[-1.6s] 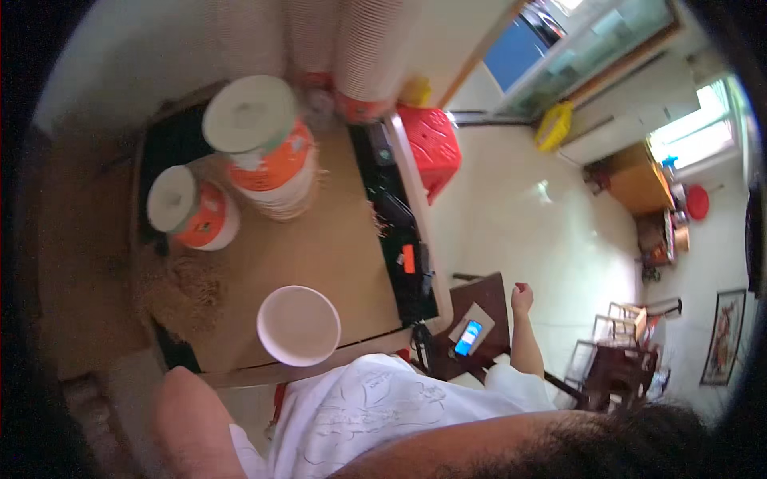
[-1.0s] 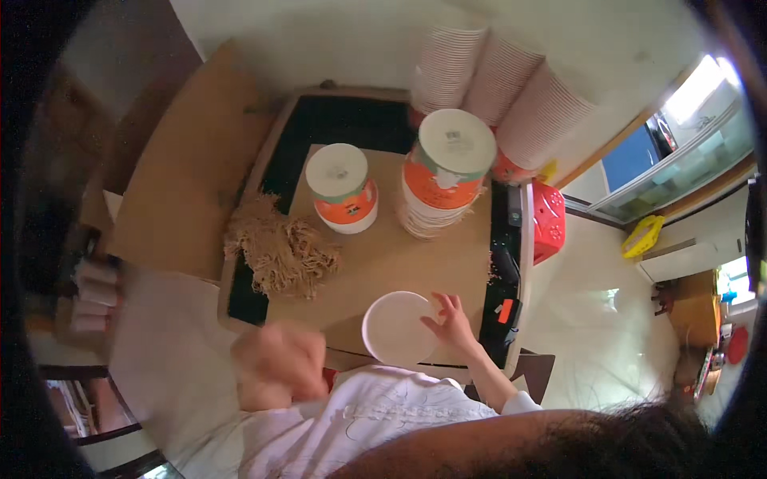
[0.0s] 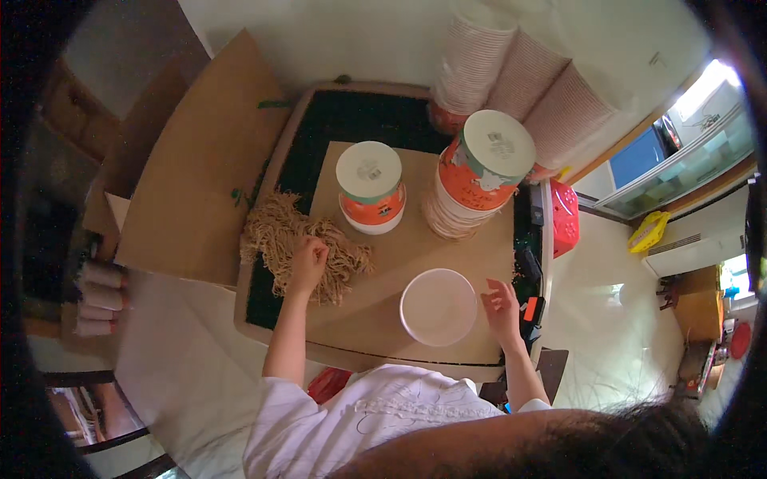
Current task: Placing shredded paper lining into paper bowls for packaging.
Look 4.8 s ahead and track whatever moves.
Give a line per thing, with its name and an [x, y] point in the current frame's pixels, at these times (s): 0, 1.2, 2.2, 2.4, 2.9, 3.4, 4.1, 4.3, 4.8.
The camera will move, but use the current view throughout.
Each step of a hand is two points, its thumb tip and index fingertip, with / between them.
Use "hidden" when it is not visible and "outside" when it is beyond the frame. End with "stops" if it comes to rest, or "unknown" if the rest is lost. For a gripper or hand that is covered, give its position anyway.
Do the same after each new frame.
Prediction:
paper bucket with white interior: [439, 308] [439, 308] [439, 308] [440, 307] [449, 326] stops
piece of brown twine: [324, 254] [423, 358] [444, 345] [473, 316] [484, 319] [426, 309] [426, 304] [423, 307] [417, 324]
left hand: [323, 252]/[320, 250] [387, 348]/[385, 346] [436, 315]/[432, 314] [441, 272]/[442, 263] [418, 319]/[420, 303] [411, 308]/[417, 300] [413, 309]/[422, 299] [415, 309]/[421, 303] [415, 303]/[416, 304]
right hand: [485, 298]/[488, 285] [462, 368]/[461, 367] [451, 328]/[450, 327] [472, 315]/[472, 314] [482, 317]/[483, 318] [429, 313]/[431, 311] [428, 309]/[429, 307] [427, 311]/[429, 309] [418, 362]/[419, 359]

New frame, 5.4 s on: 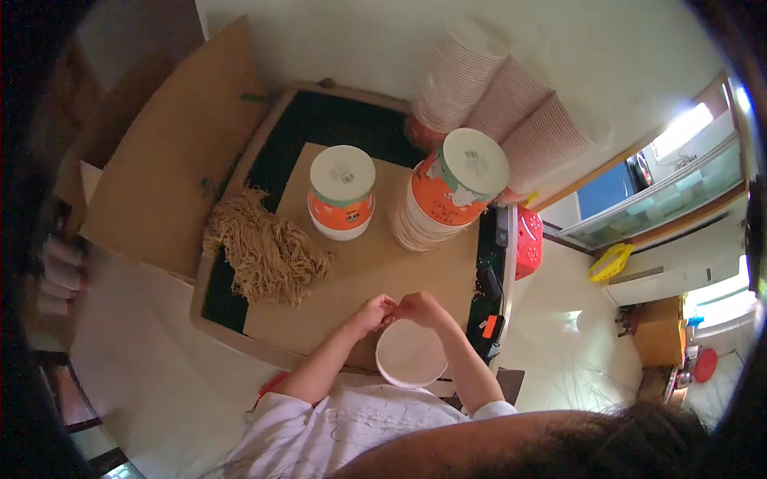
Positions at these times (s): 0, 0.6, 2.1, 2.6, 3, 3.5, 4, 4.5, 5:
right hand: [396, 313]/[401, 312] [412, 305]/[412, 306] [411, 316]/[411, 319] [410, 315]/[409, 313] [409, 315]/[408, 313] [407, 322]/[409, 320] stops

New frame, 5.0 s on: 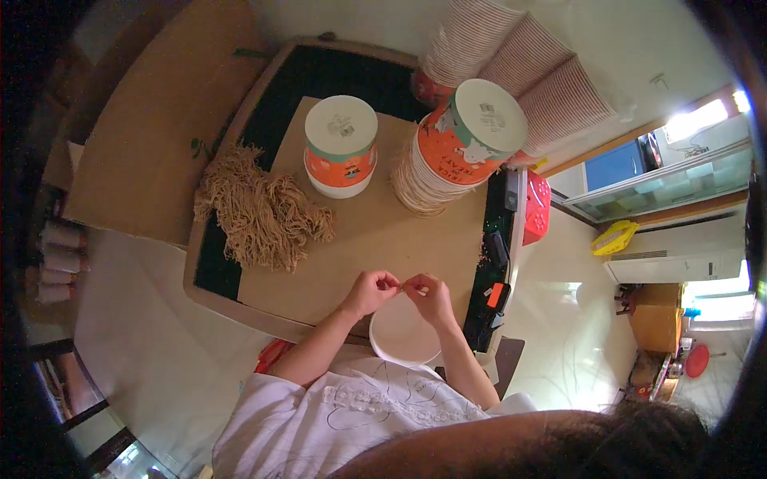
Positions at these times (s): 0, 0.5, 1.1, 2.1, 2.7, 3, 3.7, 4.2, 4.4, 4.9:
left hand: [398, 287]/[397, 285] [397, 284]/[399, 279] [393, 286]/[392, 284] [388, 286]/[388, 283] [394, 285]/[395, 282] [390, 282]/[393, 276] [393, 272]/[392, 271] [400, 271]/[397, 271] [403, 266]/[400, 265] [401, 273]/[399, 271]
right hand: [407, 288]/[408, 283] [408, 286]/[409, 283] [410, 285]/[409, 282] [404, 287]/[404, 290] [404, 287]/[405, 289] [404, 286]/[403, 286] [402, 283]/[401, 284] [406, 282]/[407, 285] [408, 271]/[408, 280] [413, 275]/[413, 280]

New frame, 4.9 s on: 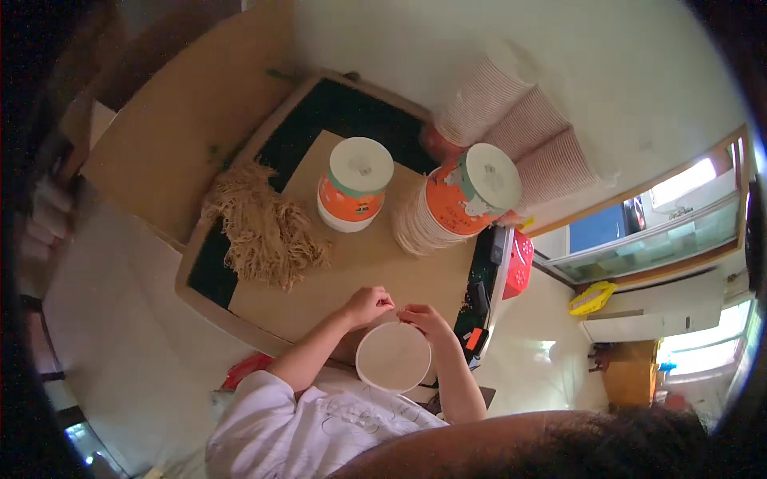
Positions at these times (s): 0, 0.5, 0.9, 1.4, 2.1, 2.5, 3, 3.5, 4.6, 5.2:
paper bucket with white interior: [393, 357] [394, 359] [393, 359] [394, 360] [394, 363] [412, 340] [412, 326] [418, 294] [417, 296] [397, 330]
piece of brown twine: [395, 311] [401, 318] [398, 316] [399, 318] [397, 319] [387, 303] [396, 295] [419, 329] [433, 319] [418, 318]
left hand: [392, 308]/[390, 305] [394, 309]/[393, 307] [395, 313]/[395, 312] [395, 313]/[393, 311] [389, 305]/[387, 306] [331, 285]/[328, 285] [343, 276]/[341, 275] [412, 346]/[415, 340] [396, 276]/[395, 268] [370, 304]/[376, 298]
right hand: [402, 311]/[401, 316] [404, 320]/[401, 323] [405, 316]/[400, 321] [403, 321]/[401, 326] [403, 325]/[402, 329] [445, 318]/[441, 321] [450, 322]/[448, 325] [428, 336]/[430, 322] [432, 322]/[433, 323] [532, 405]/[530, 403]

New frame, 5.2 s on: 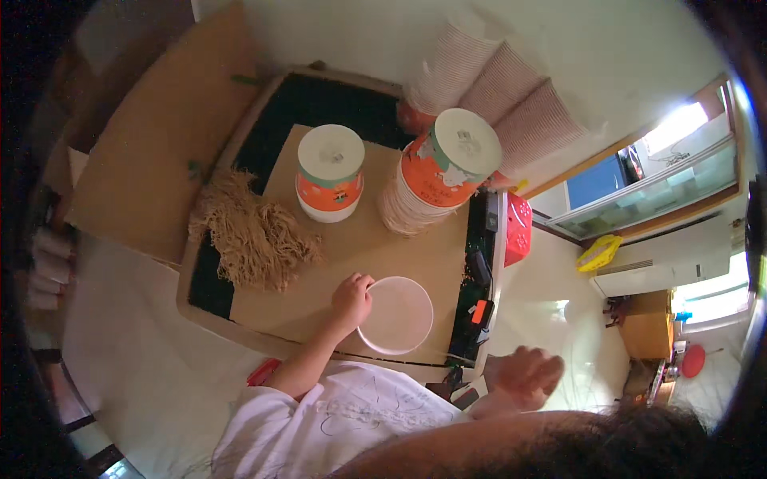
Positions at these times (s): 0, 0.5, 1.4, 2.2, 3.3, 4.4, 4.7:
piece of brown twine: [412, 301] [399, 302] [376, 296] stops
right hand: [532, 387]/[532, 383] [404, 302]/[403, 303] [378, 297]/[378, 297] [380, 298]/[379, 300] stops

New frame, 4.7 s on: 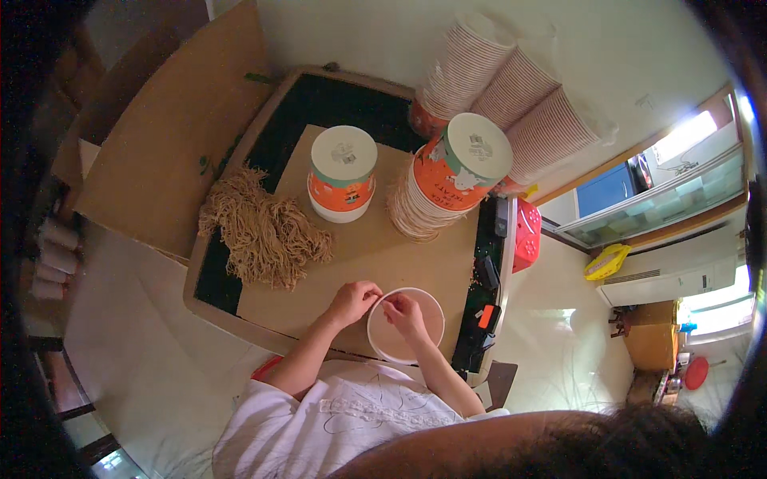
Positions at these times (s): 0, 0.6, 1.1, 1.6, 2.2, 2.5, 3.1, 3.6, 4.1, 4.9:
paper bucket with white interior: [406, 326] [406, 326] [406, 326] [411, 329] [394, 337] [391, 341] stops
piece of brown twine: [385, 299] [385, 299] [382, 305] [387, 305] [402, 289] [400, 295] stops
left hand: [376, 296]/[378, 293] [376, 297]/[380, 291] [382, 300]/[380, 304] [384, 299]/[383, 301] [398, 287]/[397, 287] [402, 288]/[401, 284] [401, 298]/[399, 298] [398, 295]/[396, 295] [393, 282]/[391, 276] [399, 304]/[404, 280]
right hand: [385, 302]/[384, 304] [385, 304]/[384, 304] [387, 316]/[388, 314] [395, 302]/[393, 291] [402, 296]/[401, 295] [399, 299]/[397, 300] [407, 287]/[406, 289] [412, 284]/[409, 284] [400, 296]/[400, 295] [405, 293]/[403, 293]

